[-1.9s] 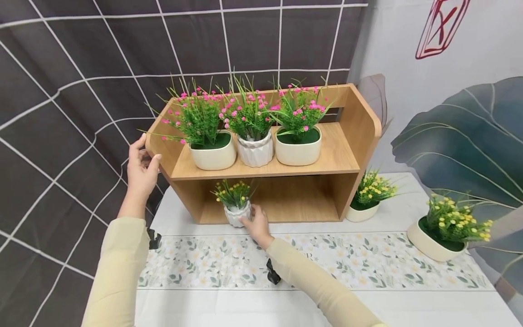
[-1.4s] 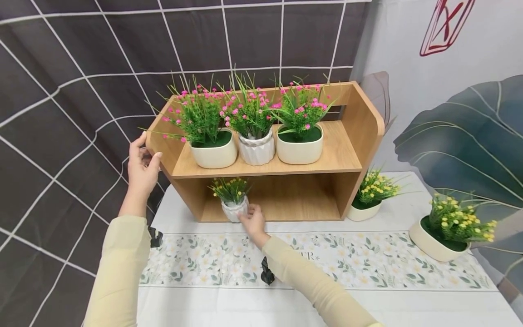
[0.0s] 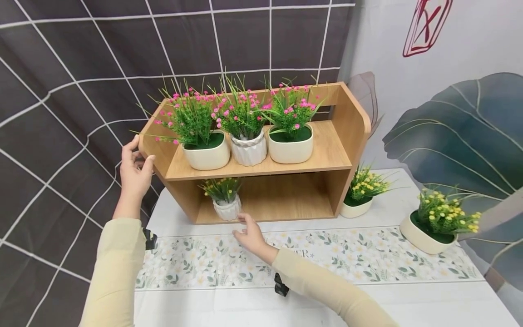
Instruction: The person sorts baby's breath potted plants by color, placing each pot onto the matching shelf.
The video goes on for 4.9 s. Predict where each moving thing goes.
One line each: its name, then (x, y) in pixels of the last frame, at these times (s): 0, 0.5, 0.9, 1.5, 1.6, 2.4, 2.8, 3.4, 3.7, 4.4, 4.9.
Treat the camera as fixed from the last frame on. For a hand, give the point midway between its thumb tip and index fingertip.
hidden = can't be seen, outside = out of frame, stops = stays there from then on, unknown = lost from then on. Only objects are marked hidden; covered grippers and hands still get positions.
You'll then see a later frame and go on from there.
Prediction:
right hand: (238, 225) (252, 229) (259, 234) (276, 241) (282, 241) (326, 241) (345, 236) (366, 221) (369, 217) (373, 200) (372, 197)

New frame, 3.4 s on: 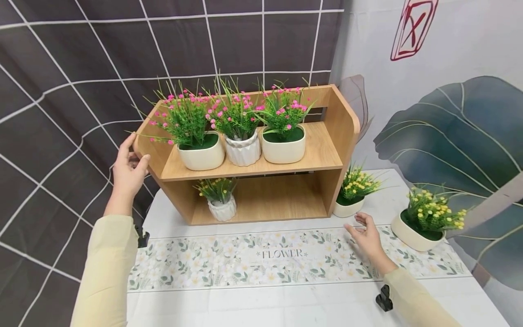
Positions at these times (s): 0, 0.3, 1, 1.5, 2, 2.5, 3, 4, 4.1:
oval cream pot with yellow flowers: (351, 195) (351, 195) (351, 195) (351, 194) (351, 194) (353, 199) (353, 201) (354, 205) (353, 206)
right hand: (358, 219) (361, 215) (365, 199) (364, 196) (364, 200) (365, 206) (363, 204) (363, 210) (364, 210)

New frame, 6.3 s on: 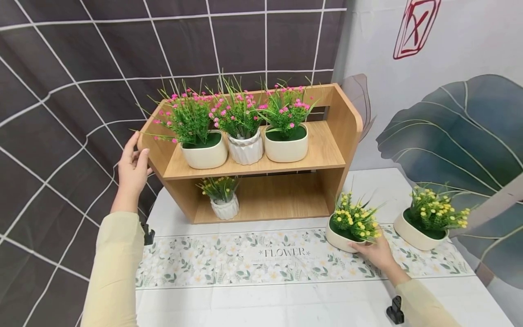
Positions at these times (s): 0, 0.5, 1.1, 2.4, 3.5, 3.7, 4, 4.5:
oval cream pot with yellow flowers: (350, 228) (342, 233) (327, 236) (293, 219) (284, 209) (283, 208) (280, 205) (275, 204)
right hand: (361, 231) (355, 236) (343, 239) (306, 224) (297, 213) (296, 212) (294, 212) (289, 210)

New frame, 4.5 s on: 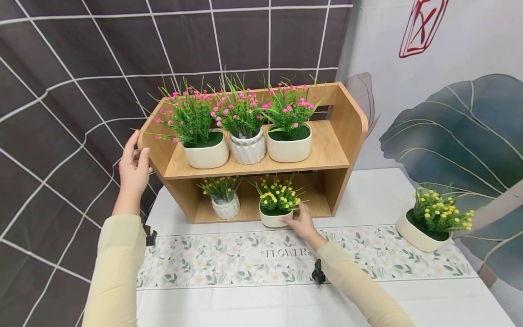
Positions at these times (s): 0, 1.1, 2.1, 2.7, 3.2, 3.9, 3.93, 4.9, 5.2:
oval cream pot with yellow flowers: (277, 204) (265, 200) (258, 197) stops
right hand: (290, 210) (280, 206) (273, 204) (273, 205) (277, 207) (294, 212) (294, 213) (324, 231) (340, 239)

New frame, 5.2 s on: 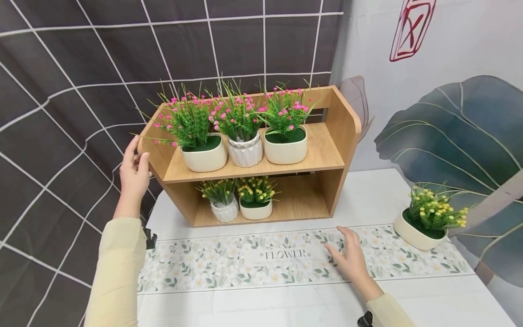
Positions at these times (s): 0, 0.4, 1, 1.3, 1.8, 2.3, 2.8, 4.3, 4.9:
oval cream pot with yellow flowers: (426, 222) (426, 222) (426, 222) (426, 222) (426, 222) (426, 221) (426, 221) (410, 223) (397, 220)
right hand: (337, 238) (362, 247) (393, 246) (409, 243) (429, 238) (440, 235) (440, 231) (425, 234) (411, 230)

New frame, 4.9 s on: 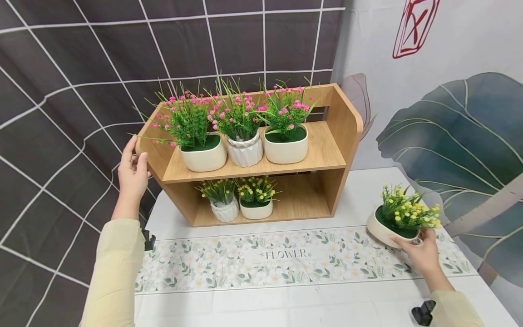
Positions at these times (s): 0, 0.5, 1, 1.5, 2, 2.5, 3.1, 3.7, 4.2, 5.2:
oval cream pot with yellow flowers: (399, 220) (386, 218) (371, 218) (351, 221) (332, 218) (317, 212) (308, 208) (303, 206) (302, 203) (297, 201)
right hand: (413, 230) (398, 225) (381, 224) (364, 229) (345, 225) (329, 220) (320, 216) (316, 214) (317, 210) (311, 207)

